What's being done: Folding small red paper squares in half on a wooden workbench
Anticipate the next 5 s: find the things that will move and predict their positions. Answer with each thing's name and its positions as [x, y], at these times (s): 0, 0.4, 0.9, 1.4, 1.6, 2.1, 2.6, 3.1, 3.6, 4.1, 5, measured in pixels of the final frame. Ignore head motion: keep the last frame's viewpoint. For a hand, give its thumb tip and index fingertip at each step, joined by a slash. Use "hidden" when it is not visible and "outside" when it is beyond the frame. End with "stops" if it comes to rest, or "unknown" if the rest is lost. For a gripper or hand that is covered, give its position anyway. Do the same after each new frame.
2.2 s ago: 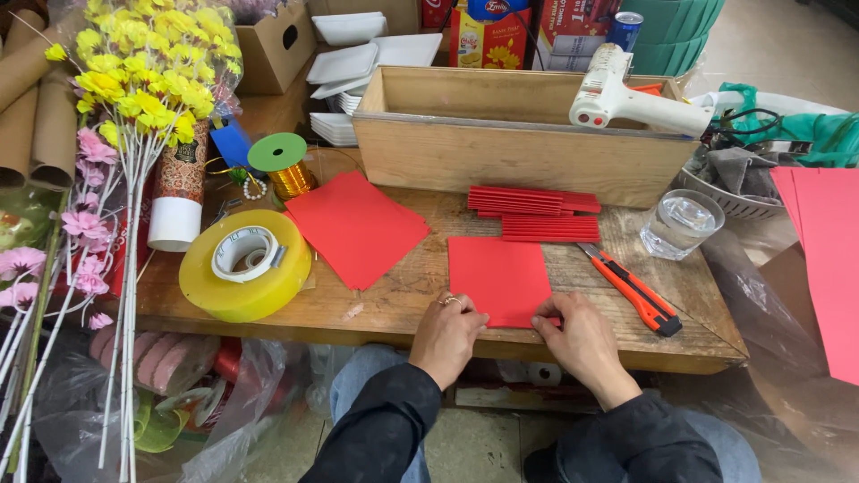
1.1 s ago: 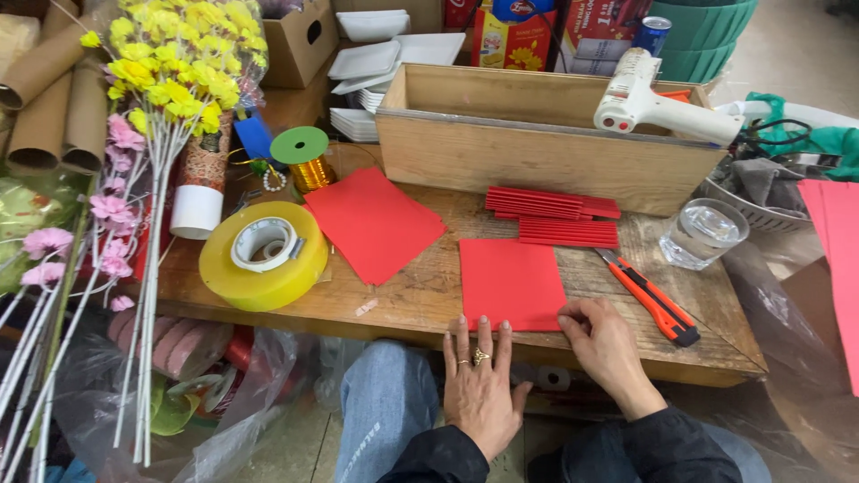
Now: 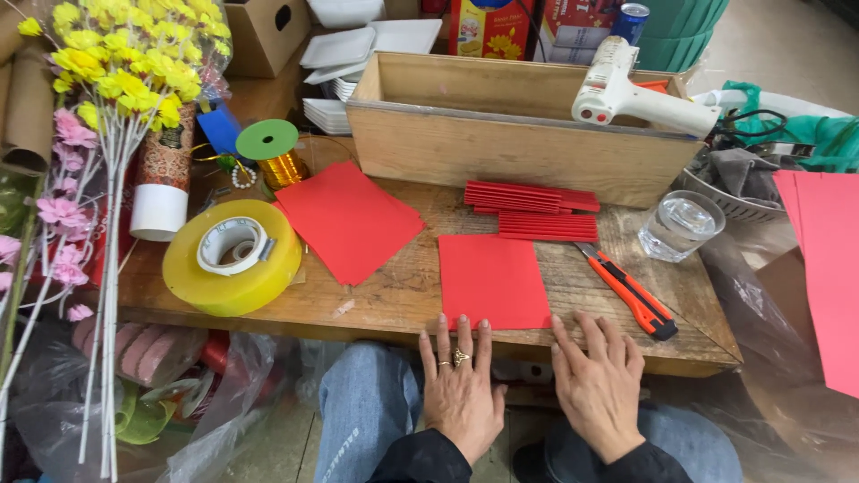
red paper square with pleated edge: [493, 282] [496, 282] [495, 285] [464, 297] [464, 294] [496, 305] [501, 290] stops
left hand: [504, 390]/[485, 322] [553, 385]/[520, 316] [486, 383]/[449, 320] [449, 343]/[456, 352] [454, 324]/[452, 336] [495, 349]/[493, 343] [466, 338]/[482, 319] [481, 332]/[481, 330] [481, 328]/[482, 328] [476, 334]/[478, 336] [498, 374]/[484, 322]
right hand: [556, 349]/[554, 321] [559, 353]/[557, 323] [557, 357]/[557, 325] [527, 376]/[521, 340] [543, 379]/[548, 338] [553, 371]/[561, 343] [533, 340]/[532, 331] [529, 324]/[530, 317] stops

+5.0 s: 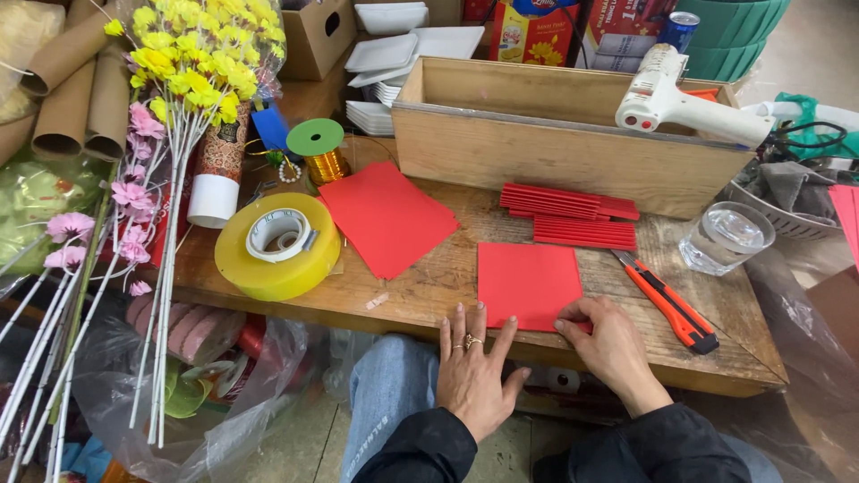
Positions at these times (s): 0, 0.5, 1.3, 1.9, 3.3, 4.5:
red paper square with pleated edge: [530, 286] [529, 287] [532, 285] [554, 290] [519, 290] [529, 295]
left hand: [525, 371]/[514, 319] [526, 380]/[516, 319] [518, 386]/[517, 318] [519, 370]/[503, 310] [502, 400]/[490, 325] [493, 325]/[464, 285]
right hand: [559, 324]/[563, 323] [577, 324]/[578, 316] [537, 354]/[530, 321] [564, 359]/[556, 327] [581, 359]/[576, 330] [557, 342]/[553, 336]

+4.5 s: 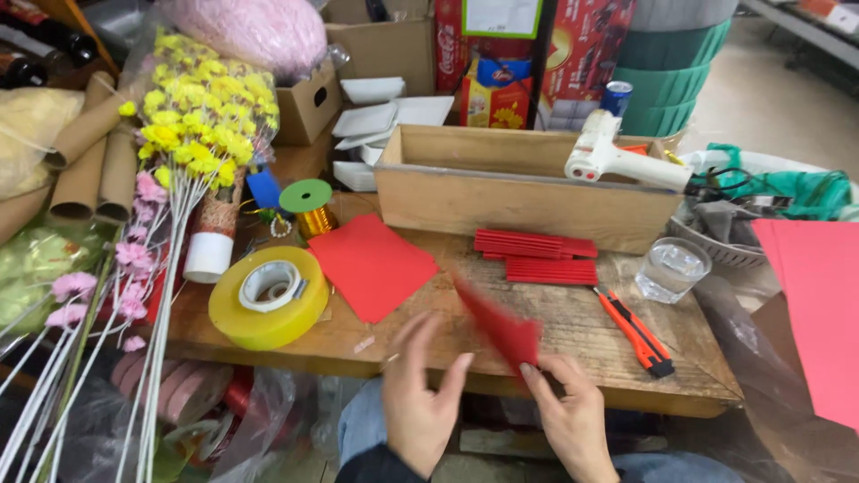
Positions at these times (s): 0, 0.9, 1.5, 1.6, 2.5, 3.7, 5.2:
red paper square with pleated edge: [499, 329] [475, 349] [506, 350] [504, 349] [501, 320] stops
left hand: [464, 355]/[437, 320] [475, 393]/[476, 376] [465, 371]/[455, 369] [468, 371]/[454, 363] [482, 360]/[489, 352] [487, 361]/[490, 354] [527, 412]/[499, 346]
right hand: [527, 371]/[524, 365] [555, 407]/[555, 394] [530, 404]/[532, 379] [531, 393]/[527, 381] [529, 365]/[522, 351] [529, 355]/[529, 348] [588, 366]/[586, 350]

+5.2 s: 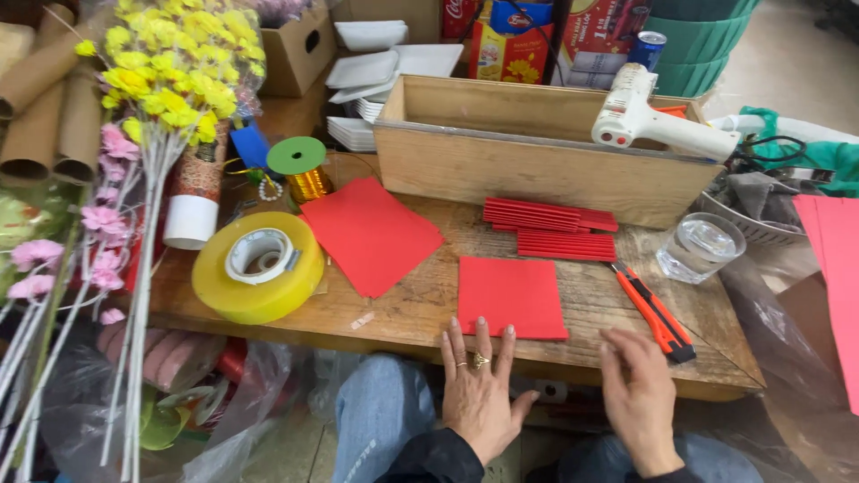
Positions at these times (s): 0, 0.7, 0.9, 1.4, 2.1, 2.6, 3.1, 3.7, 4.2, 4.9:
red paper square with pleated edge: [510, 298] [509, 296] [510, 296] [513, 295] [512, 296] [466, 334] [514, 329] [506, 315] [524, 341] [509, 305]
left hand: [536, 395]/[510, 327] [532, 395]/[509, 325] [531, 396]/[509, 323] [535, 408]/[513, 324] [480, 395]/[457, 320] [468, 358]/[474, 358] [493, 383]/[514, 376] [464, 370]/[465, 322] [493, 381]/[504, 357] [492, 347]/[497, 335]
right hand: [605, 349]/[603, 333] [539, 358]/[538, 325] [572, 355]/[569, 327] [547, 362]/[546, 326] [549, 365]/[548, 329] [518, 399]/[510, 367] [577, 392]/[572, 392] [584, 408]/[586, 387] [568, 387]/[558, 370] [536, 349]/[536, 336]

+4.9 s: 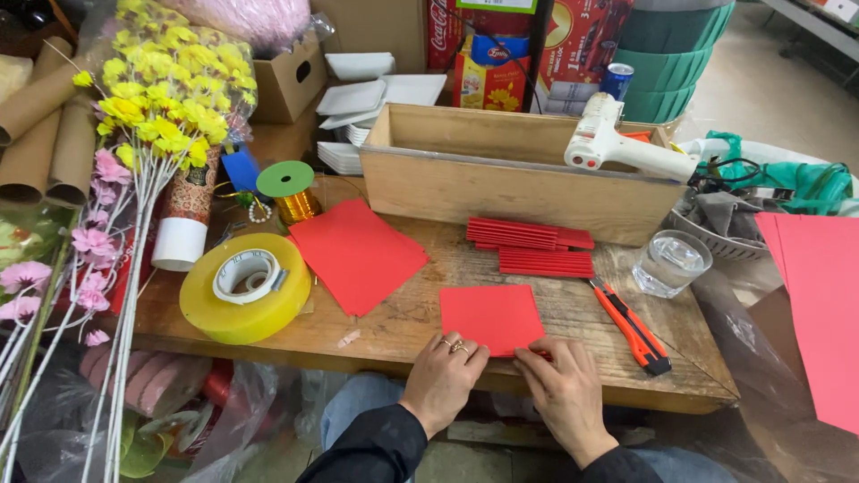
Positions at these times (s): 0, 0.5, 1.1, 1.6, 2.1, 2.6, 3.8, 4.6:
red paper square with pleated edge: [491, 319] [492, 319] [496, 314] [496, 315] [499, 316] [496, 315] [498, 314] [513, 313]
left hand: [476, 361]/[481, 349] [476, 351]/[481, 346] [476, 353]/[479, 347] [477, 353]/[481, 350] [469, 346]/[474, 353] [445, 348]/[452, 335] [456, 340]/[459, 333] [469, 344]/[468, 336]
right hand: [518, 362]/[518, 349] [520, 357]/[521, 353] [526, 340]/[529, 336] [527, 342]/[529, 336] [484, 371]/[482, 338] [479, 369]/[479, 339] [462, 374]/[459, 344] [483, 375]/[481, 343]

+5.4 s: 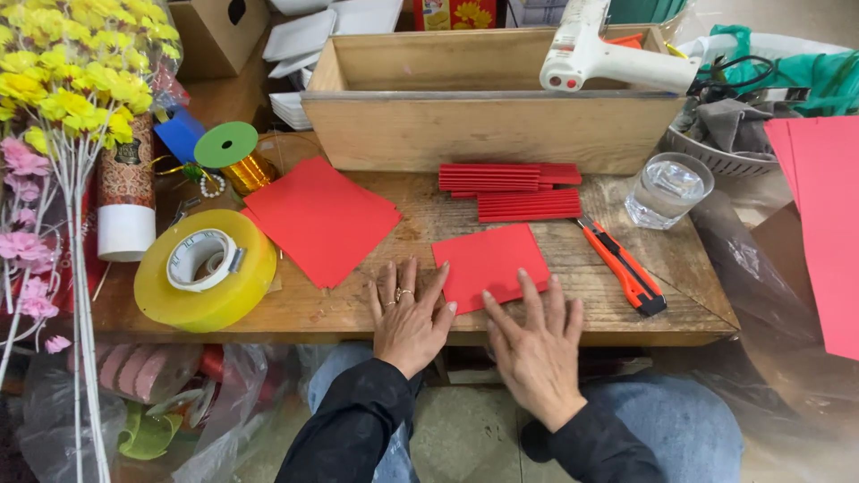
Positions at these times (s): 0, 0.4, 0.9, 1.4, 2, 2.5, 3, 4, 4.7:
red paper square with pleated edge: [491, 267] [491, 268] [479, 268] [454, 301] [495, 319] [475, 305] [450, 289] [463, 269] [467, 263]
left hand: [451, 305]/[447, 265] [450, 306]/[445, 264] [408, 311]/[376, 291] [458, 331]/[461, 352] [459, 357]/[467, 377] [381, 332]/[405, 312] [433, 322]/[429, 300] [438, 310]/[449, 293] [449, 302]/[454, 291]
right hand: [490, 329]/[484, 294] [547, 311]/[546, 278] [539, 320]/[536, 295] [473, 365]/[461, 343] [512, 384]/[509, 380] unknown

